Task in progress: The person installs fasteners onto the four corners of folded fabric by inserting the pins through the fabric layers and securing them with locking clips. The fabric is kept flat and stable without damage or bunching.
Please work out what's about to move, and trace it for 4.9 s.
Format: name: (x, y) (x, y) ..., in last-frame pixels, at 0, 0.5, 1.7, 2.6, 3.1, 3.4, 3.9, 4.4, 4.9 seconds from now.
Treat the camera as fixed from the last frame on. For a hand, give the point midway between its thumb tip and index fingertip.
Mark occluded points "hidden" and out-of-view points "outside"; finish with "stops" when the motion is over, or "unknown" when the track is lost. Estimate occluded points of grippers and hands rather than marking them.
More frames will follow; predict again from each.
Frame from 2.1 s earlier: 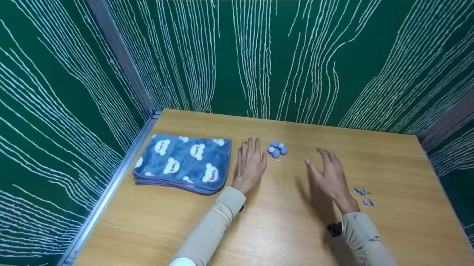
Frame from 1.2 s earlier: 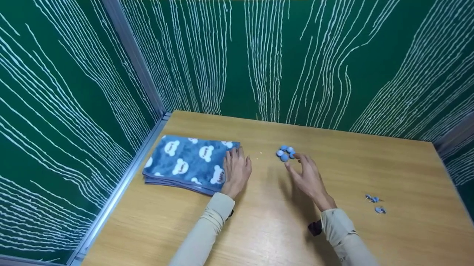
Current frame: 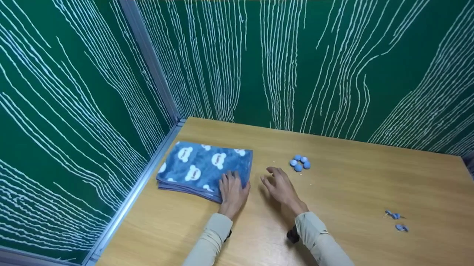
folded blue bear-print fabric: (205, 171) (205, 171) (211, 173) (226, 183) (235, 191) (241, 195) (252, 203) (266, 207) (279, 209)
left hand: (253, 175) (252, 177) (255, 182) (274, 194) (286, 201) (294, 207) (309, 218) (326, 224) (340, 229)
right hand: (273, 172) (260, 174) (260, 178) (277, 185) (287, 190) (294, 192) (308, 200) (325, 204) (339, 209)

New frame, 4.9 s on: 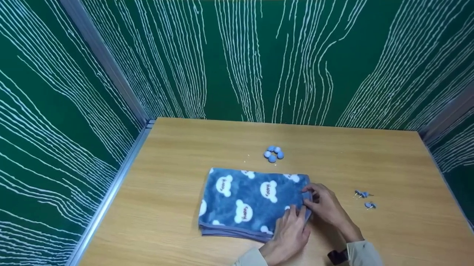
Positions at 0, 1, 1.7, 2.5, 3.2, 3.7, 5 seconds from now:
folded blue bear-print fabric: (255, 203) (276, 206) (281, 208) stops
left hand: (315, 214) (341, 222) (354, 229) (350, 239) (346, 236) (342, 235) (319, 212)
right hand: (313, 194) (336, 198) (339, 201) (339, 201) (340, 203) (342, 201) (377, 202)

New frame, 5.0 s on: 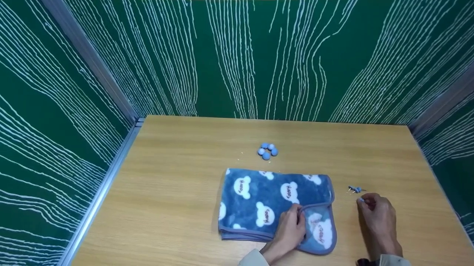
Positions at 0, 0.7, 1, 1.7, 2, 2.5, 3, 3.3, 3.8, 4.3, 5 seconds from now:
small blue-headed pin: (360, 200) hidden hidden (361, 202) (356, 202) (342, 205) (328, 207) (321, 209) (314, 211) (309, 212) hidden
right hand: (370, 196) (371, 197) (373, 196) (373, 198) (367, 200) (353, 203) (340, 204) (333, 206) (324, 208) stops

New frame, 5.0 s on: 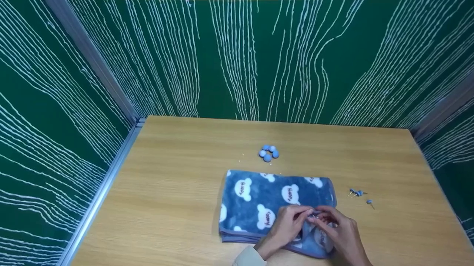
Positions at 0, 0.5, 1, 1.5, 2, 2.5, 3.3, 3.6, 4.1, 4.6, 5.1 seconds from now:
left hand: (323, 209) (324, 211) (325, 211) (327, 214) (326, 211) (318, 199) (293, 169) (287, 162) (283, 156) (282, 156) (279, 159)

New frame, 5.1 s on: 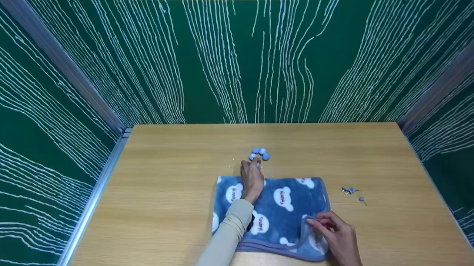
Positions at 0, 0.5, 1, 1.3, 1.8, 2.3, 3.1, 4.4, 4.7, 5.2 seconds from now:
round blue locking cap: (258, 164) (258, 165) (263, 166) (269, 169) (282, 179) (292, 193) (304, 205) (303, 211) (302, 207) (294, 198)
left hand: (270, 162) (270, 162) (275, 162) (283, 165) (297, 177) (308, 191) (315, 204) (320, 208) (313, 211) (304, 199)
right hand: (322, 217) (323, 216) (323, 218) (323, 217) (323, 218) (324, 217) (324, 218) (319, 214) (320, 210) (316, 197)

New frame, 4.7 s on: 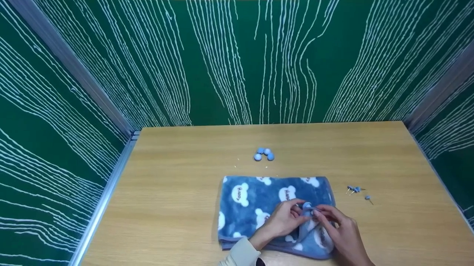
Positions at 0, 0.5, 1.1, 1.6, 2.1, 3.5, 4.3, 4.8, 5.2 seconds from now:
round blue locking cap: (307, 205) (298, 196) (283, 181) hidden hidden hidden hidden hidden hidden
left hand: (318, 209) (308, 197) (291, 182) (283, 177) (290, 188) (299, 202) (296, 200) (297, 200) (307, 207)
right hand: (325, 208) (320, 196) (304, 184) (297, 181) (293, 183) (325, 182) (327, 183) (336, 182) (351, 181)

